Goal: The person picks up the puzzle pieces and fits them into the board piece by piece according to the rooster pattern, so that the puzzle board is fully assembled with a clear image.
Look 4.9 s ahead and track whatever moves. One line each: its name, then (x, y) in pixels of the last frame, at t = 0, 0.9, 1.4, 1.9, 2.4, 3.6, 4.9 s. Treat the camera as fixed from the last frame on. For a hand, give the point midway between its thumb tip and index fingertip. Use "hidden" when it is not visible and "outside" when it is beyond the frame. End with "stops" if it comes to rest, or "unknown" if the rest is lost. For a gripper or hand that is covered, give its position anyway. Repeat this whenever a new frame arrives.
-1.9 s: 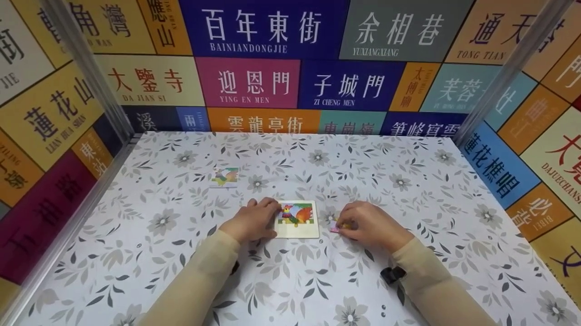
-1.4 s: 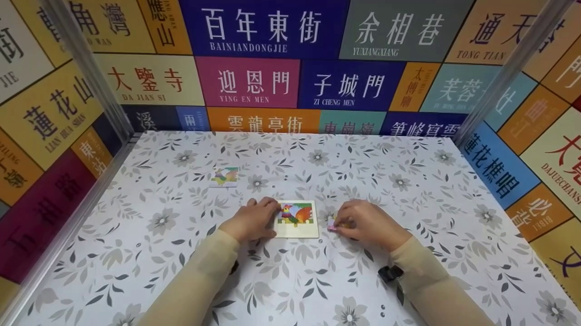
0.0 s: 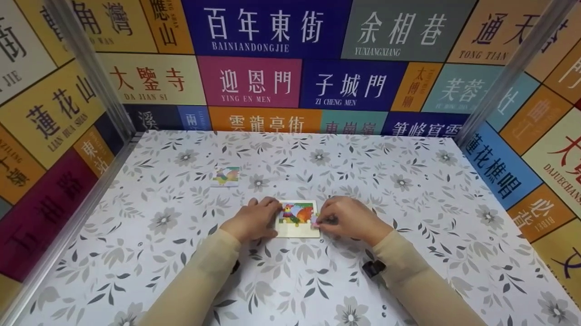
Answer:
pink corner puzzle piece: (316, 225) (298, 226) (288, 228) stops
right hand: (323, 222) (306, 225) (298, 226) (293, 227) (292, 226) (311, 223) (343, 221)

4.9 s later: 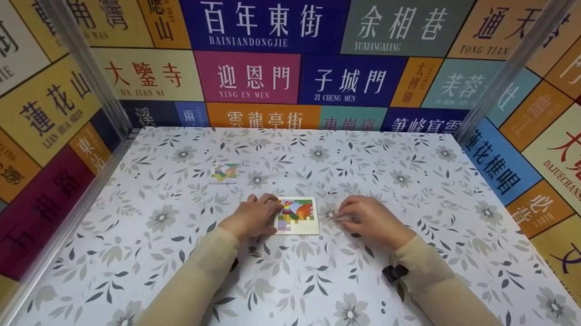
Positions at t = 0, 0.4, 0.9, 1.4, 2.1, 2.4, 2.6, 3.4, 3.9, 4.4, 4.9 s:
yellow and lilac puzzle piece: hidden hidden (352, 223) (351, 223) (351, 222) (351, 220) (351, 220) (346, 219) (340, 218) (333, 219) (325, 220)
right hand: (343, 218) (349, 219) (355, 221) (357, 221) (358, 222) (359, 221) (358, 221) (354, 220) (348, 220) (342, 220) (333, 220)

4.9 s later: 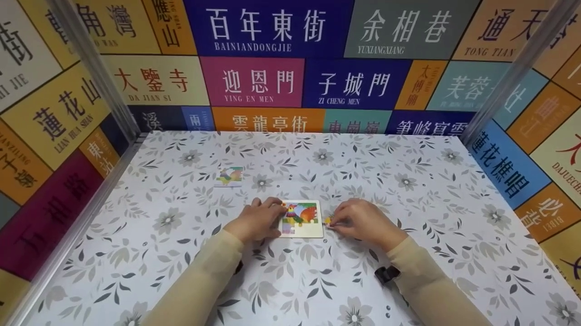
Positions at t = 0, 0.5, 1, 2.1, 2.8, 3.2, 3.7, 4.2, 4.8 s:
yellow and lilac puzzle piece: (329, 223) (319, 223) (308, 225) (298, 227) stops
right hand: (337, 223) (327, 224) (317, 225) (307, 228) (309, 228) (318, 227) (333, 224) (349, 221) (365, 221)

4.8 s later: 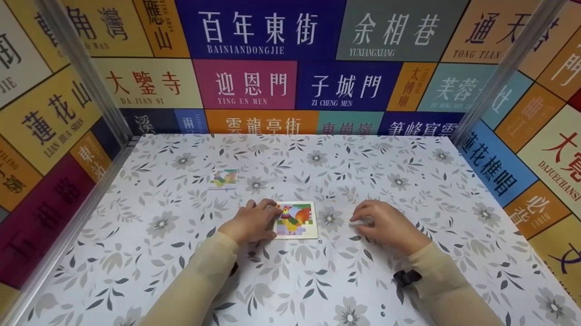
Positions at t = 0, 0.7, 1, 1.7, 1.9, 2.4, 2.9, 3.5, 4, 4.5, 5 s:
green and lilac corner puzzle piece: (374, 228) (374, 228) (374, 228) (374, 230) (373, 229) (372, 229) (367, 228) (361, 225) (354, 224) (336, 223) (326, 225)
right hand: (359, 221) (368, 222) (370, 224) (377, 226) (377, 227) (379, 227) (372, 228) (367, 226) (361, 224) (346, 224) (335, 227)

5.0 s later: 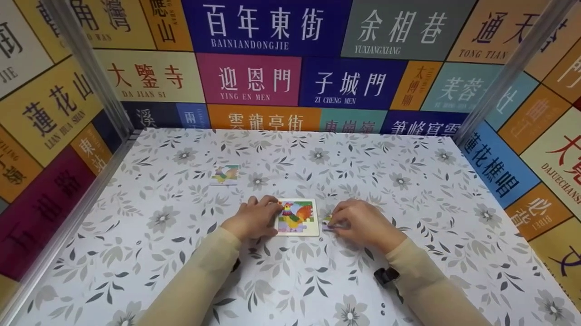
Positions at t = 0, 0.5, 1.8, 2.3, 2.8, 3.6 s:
green and lilac corner puzzle piece: (328, 223) (316, 225) (307, 226) stops
right hand: (337, 225) (326, 225) (315, 227) (316, 226) (319, 229) (316, 225)

